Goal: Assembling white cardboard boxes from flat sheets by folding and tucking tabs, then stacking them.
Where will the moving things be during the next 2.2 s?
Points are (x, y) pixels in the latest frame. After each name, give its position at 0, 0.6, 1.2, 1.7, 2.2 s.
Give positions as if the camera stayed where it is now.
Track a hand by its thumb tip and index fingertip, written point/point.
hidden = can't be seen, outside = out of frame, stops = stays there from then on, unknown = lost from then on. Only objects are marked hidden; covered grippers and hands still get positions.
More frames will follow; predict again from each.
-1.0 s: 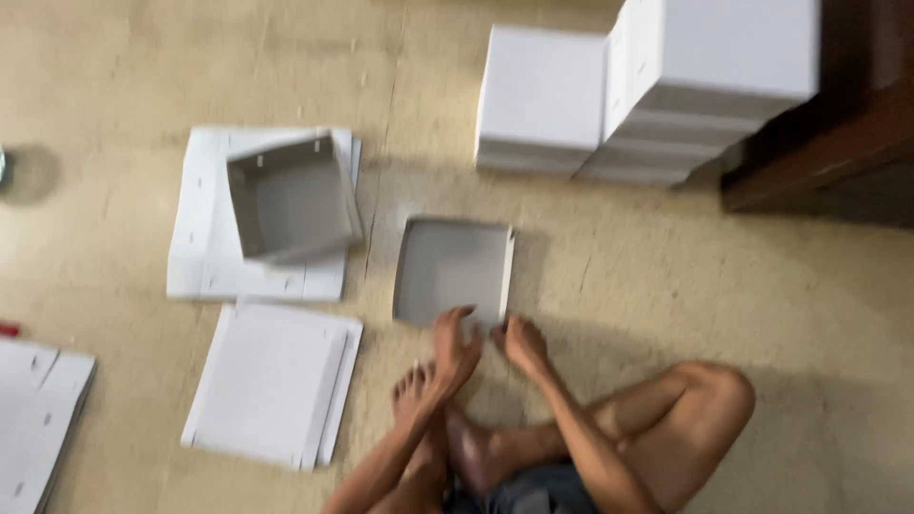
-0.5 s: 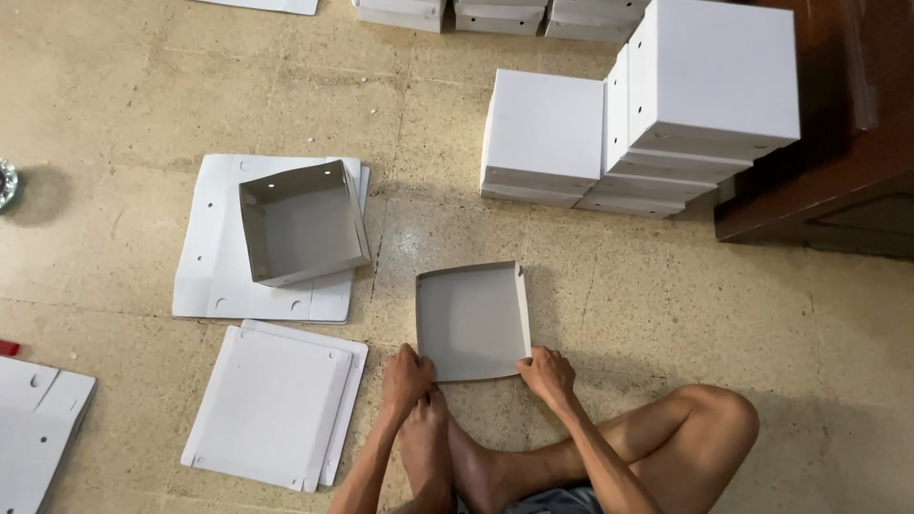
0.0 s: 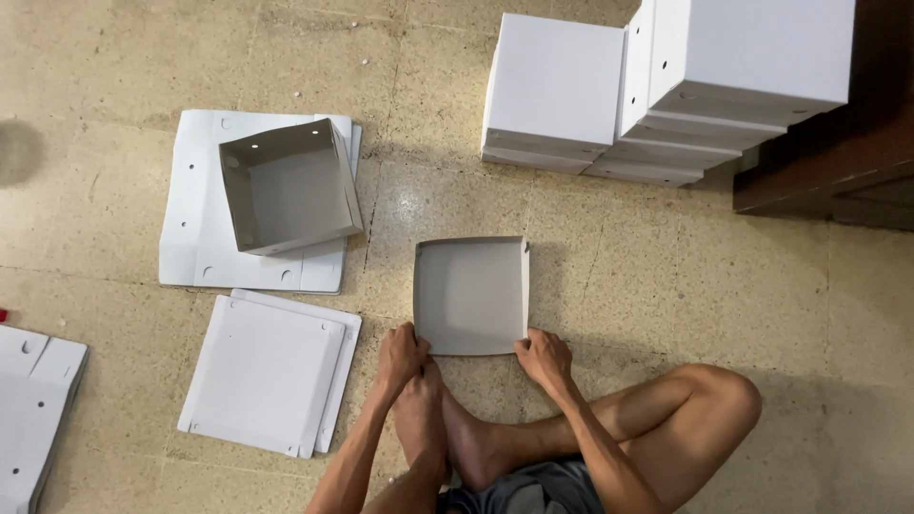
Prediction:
left hand: (421, 342)/(412, 347) (504, 248)/(491, 265) (534, 241)/(527, 244) (531, 248)/(529, 245) (525, 249)/(525, 246)
right hand: (524, 342)/(530, 354) (547, 267)/(544, 276) (541, 250)/(538, 247) stops

